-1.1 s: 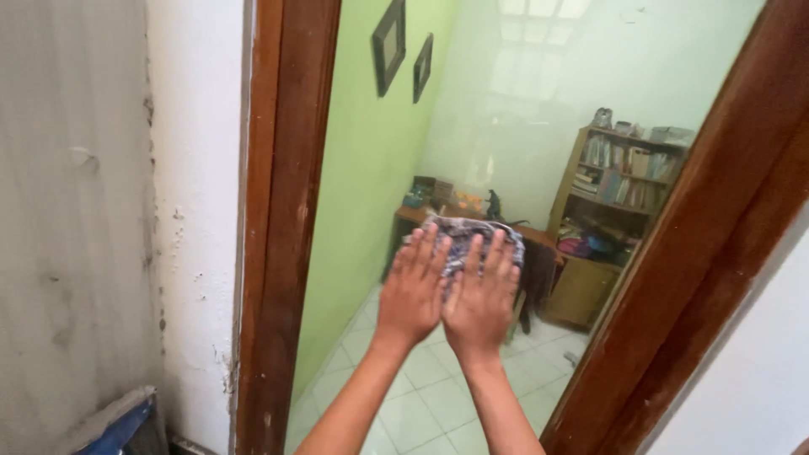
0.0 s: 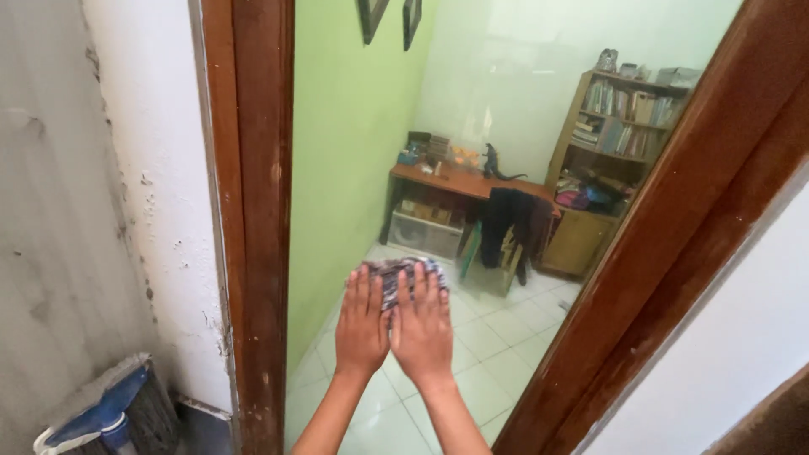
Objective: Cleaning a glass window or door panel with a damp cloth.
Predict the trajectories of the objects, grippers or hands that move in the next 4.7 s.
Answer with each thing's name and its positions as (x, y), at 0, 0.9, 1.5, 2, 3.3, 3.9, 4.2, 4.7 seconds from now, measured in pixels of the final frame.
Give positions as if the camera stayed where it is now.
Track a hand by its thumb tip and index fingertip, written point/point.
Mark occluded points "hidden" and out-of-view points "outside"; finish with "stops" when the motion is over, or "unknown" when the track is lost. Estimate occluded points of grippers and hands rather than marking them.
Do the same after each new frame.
checkered gray cloth: (399, 284) (369, 310) (467, 410) (366, 333) outside outside outside outside
left hand: (391, 310)/(380, 276) (363, 336)/(350, 305) (449, 430)/(454, 403) (360, 359)/(346, 330) outside outside outside outside
right hand: (400, 309)/(413, 272) (368, 332)/(374, 299) (465, 428)/(484, 402) (363, 348)/(366, 318) outside outside outside outside

